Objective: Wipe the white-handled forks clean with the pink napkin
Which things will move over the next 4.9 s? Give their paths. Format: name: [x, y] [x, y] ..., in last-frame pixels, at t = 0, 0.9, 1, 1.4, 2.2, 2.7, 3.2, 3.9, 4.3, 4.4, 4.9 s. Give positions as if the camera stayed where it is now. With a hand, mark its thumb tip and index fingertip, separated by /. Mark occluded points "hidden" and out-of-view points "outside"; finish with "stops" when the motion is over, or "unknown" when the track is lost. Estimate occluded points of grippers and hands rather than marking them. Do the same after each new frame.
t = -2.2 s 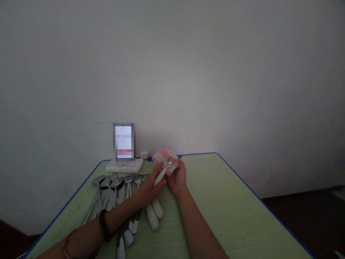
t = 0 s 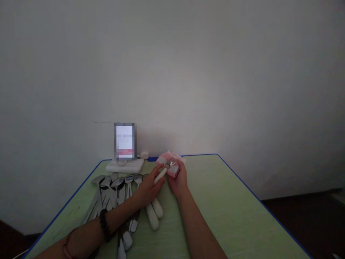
white-handled fork: [163, 172] [169, 168] [170, 169] [171, 173] [169, 169] [169, 168] [168, 166] [168, 167] [166, 165] [165, 165] [165, 170]
left hand: [164, 177]/[165, 165] [165, 177]/[167, 168] [167, 178]/[166, 172] [171, 188]/[167, 190] [168, 180]/[165, 176] [167, 177]/[168, 170] [163, 174]/[167, 170] [160, 170]/[164, 165] [157, 167]/[160, 164] [157, 167]/[161, 164] [161, 168]/[162, 167]

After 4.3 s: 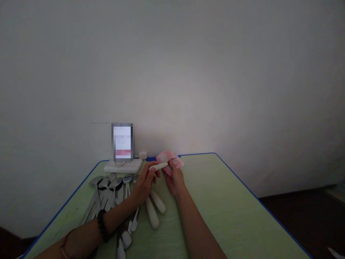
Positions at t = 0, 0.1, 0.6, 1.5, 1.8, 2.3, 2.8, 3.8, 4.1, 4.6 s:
white-handled fork: [163, 165] [163, 165] [163, 169] [161, 159] [164, 162] [163, 168] [169, 174] [166, 178] [195, 176] [217, 159]
pink and white napkin: [169, 160] [169, 160] [168, 159] [165, 161] [167, 161] [166, 160] [170, 159] [183, 163] stops
left hand: [154, 167]/[158, 164] [154, 167]/[158, 164] [158, 168]/[160, 167] [157, 165]/[159, 164] [161, 171]/[164, 174] [159, 172]/[163, 176] [166, 189]/[168, 183] [163, 183]/[164, 179] [162, 184]/[165, 182] [164, 184]/[168, 182]
right hand: [170, 160]/[169, 159] [172, 159]/[170, 160] [170, 159]/[168, 158] [171, 157]/[168, 155] [169, 159]/[166, 157] [167, 159]/[164, 158] [172, 158]/[170, 156] [169, 167]/[166, 174] [191, 163]/[187, 168] [215, 159]/[216, 158]

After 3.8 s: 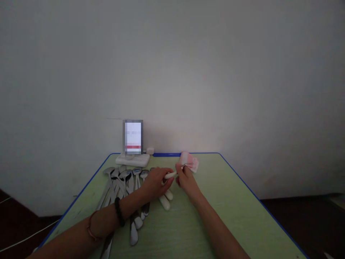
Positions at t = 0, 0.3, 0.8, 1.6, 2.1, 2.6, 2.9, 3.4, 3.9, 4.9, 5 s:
white-handled fork: [174, 173] [200, 174] [222, 160] [224, 160] [223, 161] [226, 164] stops
white-handled fork: [168, 194] [168, 194] [168, 194] [168, 194] [168, 194] [168, 194] [168, 194] [160, 198] [168, 184] [172, 180] [171, 182]
pink and white napkin: [189, 161] [188, 162] [188, 162] [188, 162] [188, 162] [188, 162] [188, 160] [180, 164] [180, 167] stops
left hand: [171, 177]/[172, 174] [170, 178]/[173, 177] [171, 178]/[175, 177] [175, 180]/[178, 178] [176, 181]/[178, 182] [169, 176]/[163, 179] [173, 183]/[160, 182] [164, 184]/[158, 187] [171, 173]/[172, 180] [174, 173]/[171, 168] [175, 174]/[170, 168]
right hand: [177, 164]/[174, 170] [197, 161]/[193, 166] [220, 160]/[220, 159] [225, 163]/[225, 160] [228, 166]/[227, 165] [202, 171]/[202, 161] [186, 171]/[187, 166] [187, 168]/[185, 166] [190, 167]/[187, 169] [188, 165]/[184, 162] [186, 167]/[182, 163]

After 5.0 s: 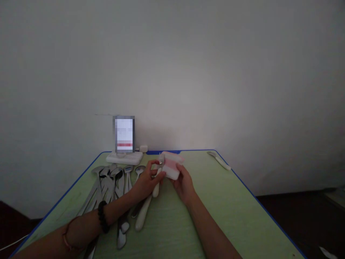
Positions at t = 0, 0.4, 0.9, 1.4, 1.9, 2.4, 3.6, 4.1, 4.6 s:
white-handled fork: [158, 179] [159, 176] [158, 176] [161, 186] [167, 170] stops
left hand: [164, 171]/[160, 165] [161, 166]/[160, 168] [164, 170]/[155, 170] [166, 182]/[162, 178] [164, 177]/[158, 176] [166, 179]/[166, 184] [165, 175]/[163, 176] stops
right hand: [176, 163]/[172, 160] [174, 164]/[172, 160] [178, 163]/[173, 162] [169, 167]/[168, 166] [185, 159]/[175, 159] [176, 169]/[177, 165] [179, 162]/[173, 160] stops

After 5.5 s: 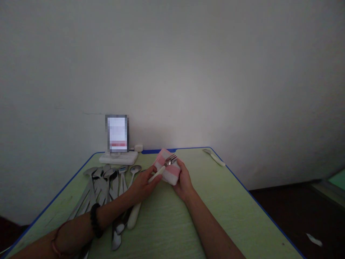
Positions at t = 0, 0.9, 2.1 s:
right hand: [176, 159]/[169, 158] [173, 161]/[165, 165] unknown

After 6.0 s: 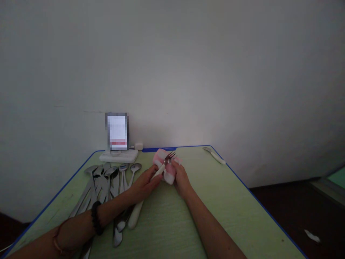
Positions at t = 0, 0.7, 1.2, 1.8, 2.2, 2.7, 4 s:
white-handled fork: [163, 167] [166, 166] [166, 162] [167, 161] [166, 161] [166, 164] [169, 171]
left hand: [162, 174]/[163, 176] [162, 174]/[166, 165] [162, 174]/[165, 160] [162, 173]/[167, 170] [162, 173]/[165, 167] [163, 177]/[161, 184] [164, 178]/[156, 189]

